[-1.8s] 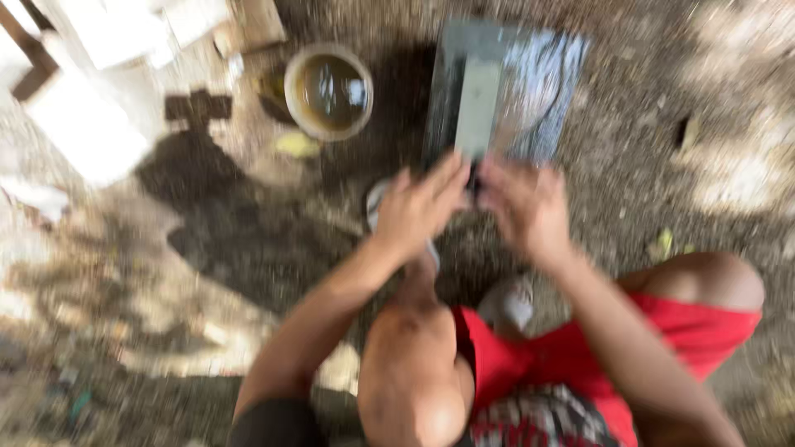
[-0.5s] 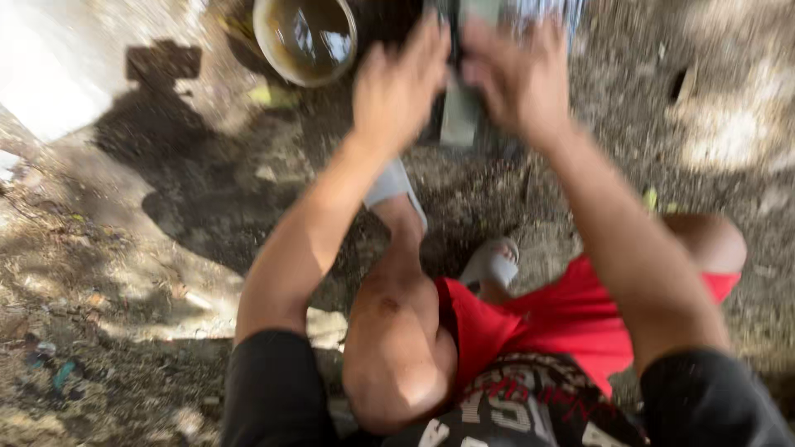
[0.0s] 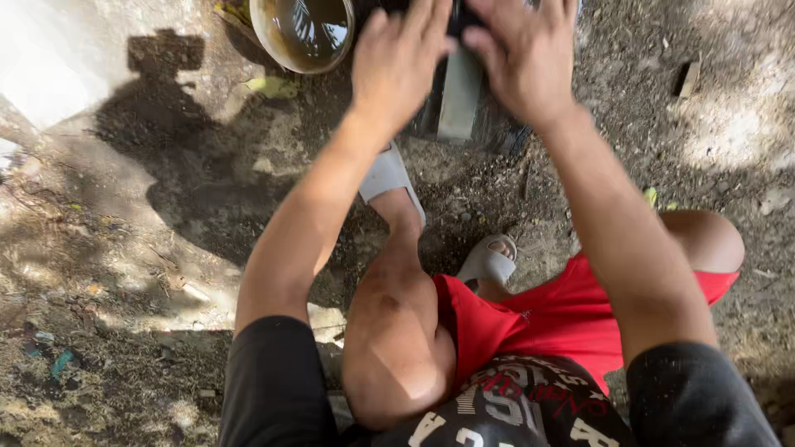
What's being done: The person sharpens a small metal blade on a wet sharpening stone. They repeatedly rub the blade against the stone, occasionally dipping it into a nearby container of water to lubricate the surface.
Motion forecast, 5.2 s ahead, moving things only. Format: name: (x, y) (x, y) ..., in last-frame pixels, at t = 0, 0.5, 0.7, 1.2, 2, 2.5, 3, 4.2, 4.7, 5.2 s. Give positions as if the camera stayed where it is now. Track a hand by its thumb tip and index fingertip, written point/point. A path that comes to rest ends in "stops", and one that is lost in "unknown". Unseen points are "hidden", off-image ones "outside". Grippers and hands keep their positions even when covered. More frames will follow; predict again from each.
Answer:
black blade-holder jig: (460, 17) (479, 109) (480, 52) outside (388, 107) (444, 137) hidden hidden hidden (373, 99)
left hand: (443, 76)/(440, 29) (459, 108)/(468, 70) (455, 85)/(466, 43) outside (394, 114)/(388, 72) (471, 141)/(463, 97) (460, 115)/(450, 114) unknown
right hand: (474, 61)/(469, 24) (491, 110)/(494, 75) (492, 80)/(495, 50) outside (429, 154)/(430, 108) (457, 127)/(455, 141) (439, 132)/(440, 135) unknown

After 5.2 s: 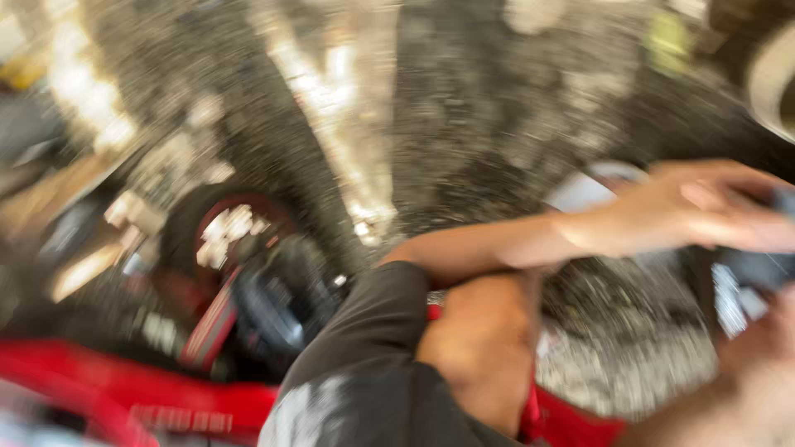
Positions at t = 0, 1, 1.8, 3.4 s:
black blade-holder jig: (783, 202) (778, 245) (790, 320) outside
left hand: (753, 233)/(771, 202) (724, 207)/(759, 235) (761, 298)/(771, 286) unknown

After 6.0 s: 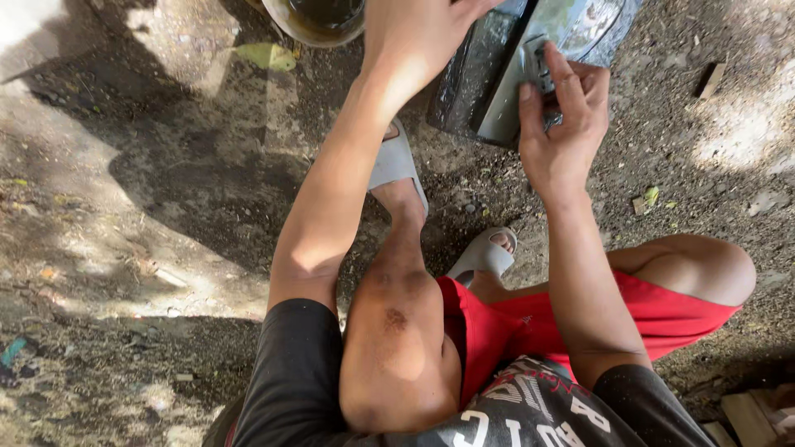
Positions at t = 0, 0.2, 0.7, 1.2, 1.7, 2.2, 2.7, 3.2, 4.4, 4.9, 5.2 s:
slotted metal planer blade: (539, 67) (540, 60) hidden hidden hidden (544, 92) (537, 102) hidden hidden (558, 32) (552, 51)
slotted metal planer blade: hidden (470, 108) (495, 129) hidden hidden hidden hidden hidden hidden hidden hidden
left hand: outside (491, 106)/(475, 87) (504, 139)/(494, 115) (521, 149)/(508, 107) (496, 136)/(513, 93) (497, 132)/(508, 99) (505, 136)/(496, 118) (499, 130)/(496, 123) (520, 139)/(498, 121) stops
right hand: (542, 88)/(551, 50) (538, 92)/(543, 59) (559, 56)/(562, 36) (577, 33)/(563, 37) (566, 42)/(563, 27) (558, 90)/(542, 65) (546, 111)/(534, 100) (563, 51)/(556, 33) (564, 48)/(560, 50) (565, 70)/(554, 46) (565, 48)/(557, 43)

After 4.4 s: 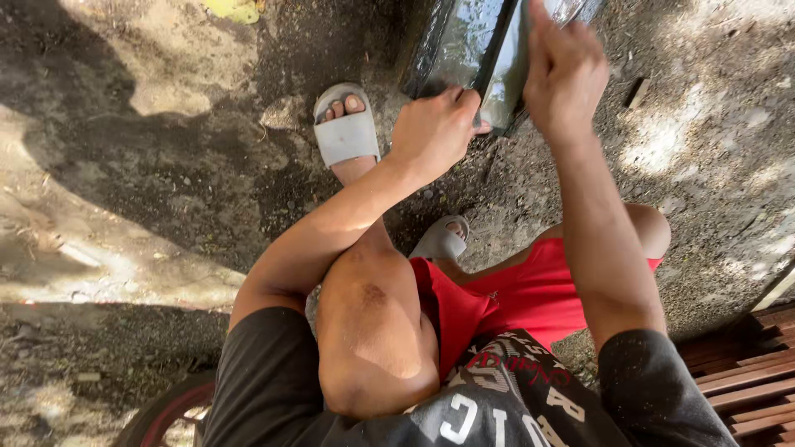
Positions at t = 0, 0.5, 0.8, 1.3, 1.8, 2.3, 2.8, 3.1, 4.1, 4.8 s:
slotted metal planer blade: hidden (529, 22) (522, 40) (511, 68) (501, 93) (500, 86) (500, 86) (500, 86) hidden hidden
right hand: (531, 40)/(527, 42) (531, 61)/(523, 36) (532, 40)/(525, 36) (533, 73)/(518, 43) (516, 101)/(505, 81) (513, 101)/(500, 81) (529, 60)/(522, 60) (508, 99)/(505, 81) (520, 96)/(508, 71) (520, 98)/(516, 71)

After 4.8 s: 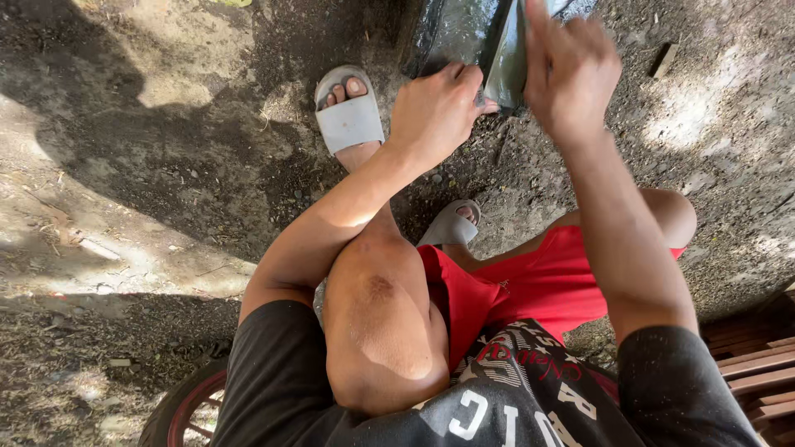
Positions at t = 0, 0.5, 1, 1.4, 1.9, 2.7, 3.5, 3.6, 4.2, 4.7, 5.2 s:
slotted metal planer blade: hidden hidden (520, 53) (522, 48) (510, 67) (574, 58) (484, 84) (483, 80) (480, 75) (484, 71) (485, 69)
slotted metal planer blade: hidden hidden (473, 92) (442, 71) (449, 60) (516, 63) (511, 73) (530, 18) (523, 41) (517, 58) (531, 29)
left hand: (490, 105)/(470, 84) (492, 104)/(468, 84) (489, 102)/(465, 88) (447, 59)/(465, 36) (457, 55)/(456, 25) (516, 58)/(502, 30) (491, 99)/(469, 73) (489, 101)/(468, 71) (490, 97)/(466, 68) stops
right hand: (530, 71)/(525, 41) (535, 69)/(524, 34) (530, 72)/(523, 45) (530, 68)/(523, 38) (520, 83)/(515, 78) (567, 56)/(588, 19) (519, 84)/(517, 52) (523, 75)/(517, 49) (535, 32)/(529, 28) (533, 63)/(520, 43) (535, 52)/(528, 57)

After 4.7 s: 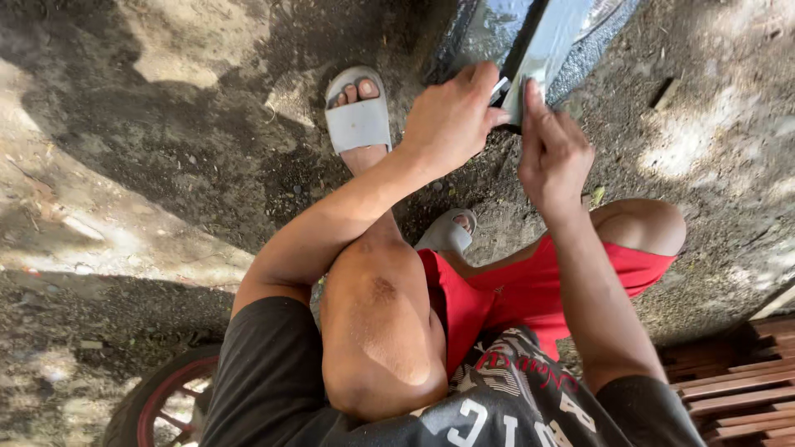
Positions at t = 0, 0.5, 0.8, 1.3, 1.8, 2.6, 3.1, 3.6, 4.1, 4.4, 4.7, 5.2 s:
slotted metal planer blade: (533, 79) (548, 52) (534, 88) (551, 47) hidden hidden (563, 36) (531, 85) (559, 45) (535, 77) (555, 41) (535, 84)
right hand: (548, 86)/(537, 65) (551, 75)/(543, 79) (546, 93)/(539, 66) (554, 73)/(542, 50) (563, 56)/(555, 66) (558, 62)/(553, 73) (552, 85)/(546, 66) (548, 90)/(537, 68) (549, 80)/(546, 50) (542, 91)/(542, 63) (550, 77)/(550, 48) (548, 94)/(544, 70)

